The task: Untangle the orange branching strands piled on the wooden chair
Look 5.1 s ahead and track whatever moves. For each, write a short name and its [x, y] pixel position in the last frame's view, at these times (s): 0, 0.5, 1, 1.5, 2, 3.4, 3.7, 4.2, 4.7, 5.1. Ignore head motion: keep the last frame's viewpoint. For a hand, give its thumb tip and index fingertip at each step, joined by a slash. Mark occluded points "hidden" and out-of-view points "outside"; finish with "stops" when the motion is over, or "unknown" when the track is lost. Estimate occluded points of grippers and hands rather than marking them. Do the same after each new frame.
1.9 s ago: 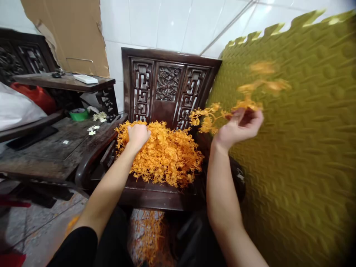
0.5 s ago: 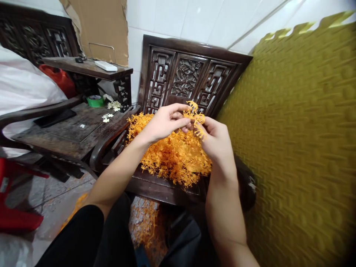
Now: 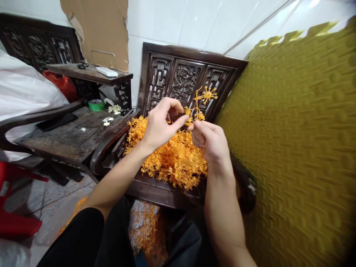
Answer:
orange branching strand: [197, 115] [195, 149] [194, 140] [191, 140] [184, 137] [183, 137] [214, 149] [199, 136] [201, 138] [201, 145]
left hand: [188, 118]/[182, 111] [194, 150]/[200, 136] [187, 138]/[192, 121] [190, 146]/[198, 122] [179, 131]/[182, 127] [186, 132]/[175, 134] [177, 117]/[173, 128] [205, 142]/[197, 128] [202, 136]/[193, 146] [187, 129]/[194, 129]
right hand: [193, 120]/[192, 131] [190, 137]/[194, 150] [196, 125]/[197, 136] [193, 127]/[199, 141] [184, 133]/[189, 133] [196, 138]/[196, 142] [232, 124]/[229, 132] [200, 122]/[197, 123] [201, 122]/[199, 129] [211, 120]/[198, 126]

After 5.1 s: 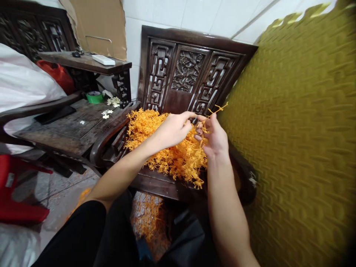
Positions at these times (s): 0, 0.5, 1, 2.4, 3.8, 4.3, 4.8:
orange branching strand: [202, 137] [196, 129] [208, 132] [207, 129] [184, 124] [191, 129] [183, 138]
left hand: [189, 121]/[196, 121] [196, 128]/[193, 131] [200, 139]/[196, 142] [197, 133]/[196, 139] [176, 110]/[178, 108] [179, 117]/[181, 115] [184, 121]/[192, 114]
right hand: [215, 110]/[200, 118] [197, 116]/[194, 113] [215, 115]/[218, 114] [213, 118]/[224, 108] [190, 121]/[186, 130] [197, 127]/[198, 127] [186, 129]/[191, 126]

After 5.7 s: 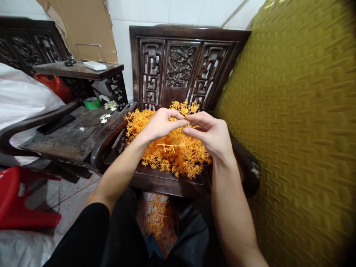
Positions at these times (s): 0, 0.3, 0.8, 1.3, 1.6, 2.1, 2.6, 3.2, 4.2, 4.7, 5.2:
orange branching strand: [181, 126] [183, 126] [187, 121] [187, 120] [188, 120] [193, 112] [187, 117] [185, 128] [183, 140] [209, 156] [197, 133]
left hand: [189, 122]/[187, 125] [180, 119]/[183, 120] [187, 124]/[187, 106] [188, 118]/[185, 117] [185, 121]/[187, 118] [186, 114]/[185, 113] [183, 109]/[176, 92] [178, 126]/[175, 116] [178, 126]/[168, 126] [159, 107]/[157, 115] [181, 98]/[184, 108]
right hand: [184, 130]/[185, 118] [185, 123]/[189, 118] [189, 120]/[188, 117] [191, 121]/[189, 120] [191, 121]/[189, 122] [198, 115]/[196, 110] [193, 117]/[193, 114] [190, 125]/[187, 123] [192, 142]/[191, 150] [212, 142]/[210, 147] [199, 129]/[198, 130]

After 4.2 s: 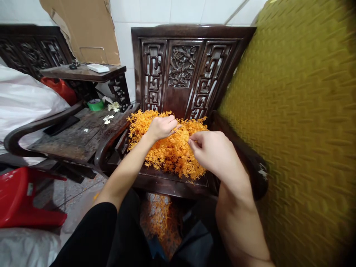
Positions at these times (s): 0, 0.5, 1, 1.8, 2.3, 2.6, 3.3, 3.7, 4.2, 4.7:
orange branching strand: [186, 141] [213, 157] [200, 134] [194, 127] [196, 130] [195, 134] [198, 129] [211, 131] [196, 147] [184, 144]
left hand: [181, 126]/[171, 127] [161, 108]/[160, 116] [183, 98]/[186, 108] [196, 102]/[202, 100] [205, 126]/[207, 116] [198, 126]/[200, 120] [199, 127]/[191, 137] [194, 130]/[195, 137] [203, 127]/[207, 116] [186, 101]/[180, 111]
right hand: [195, 143]/[195, 151] [217, 143]/[214, 148] [203, 130]/[201, 130] [195, 122]/[190, 121] [192, 123]/[194, 125] [199, 118]/[197, 122] [201, 119]/[200, 123] [228, 107]/[226, 112] [218, 122]/[210, 132] [204, 126]/[202, 135]

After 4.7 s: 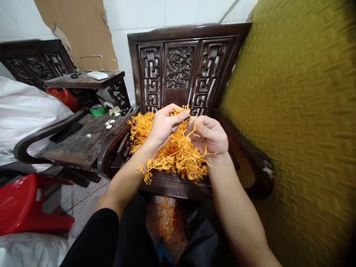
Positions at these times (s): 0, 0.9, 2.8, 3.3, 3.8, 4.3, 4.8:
orange branching strand: [182, 145] [190, 132] hidden [220, 122] [204, 122] [198, 134] [205, 170]
left hand: [183, 102]/[178, 112] [198, 133]/[200, 131] [118, 170]/[119, 168] [206, 136]/[200, 137] [184, 129]/[182, 131] [184, 126]/[186, 126] [178, 121]/[182, 122]
right hand: [200, 126]/[200, 135] [190, 119]/[190, 109] unknown

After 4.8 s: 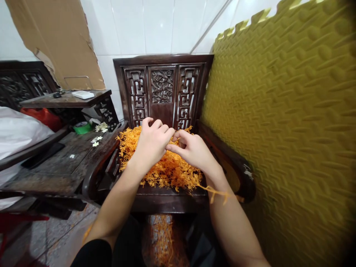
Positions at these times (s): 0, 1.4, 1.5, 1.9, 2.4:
orange branching strand: [195, 182] [176, 148] [176, 148] [174, 144] [172, 141]
left hand: [165, 136]/[170, 137] [170, 155]/[173, 127] [170, 157]/[173, 127] [162, 145]/[162, 141] [162, 142]/[163, 141]
right hand: [165, 145]/[174, 143] [168, 140]/[175, 150] [168, 141]/[176, 151] [172, 142]/[181, 153] [174, 141]/[180, 151]

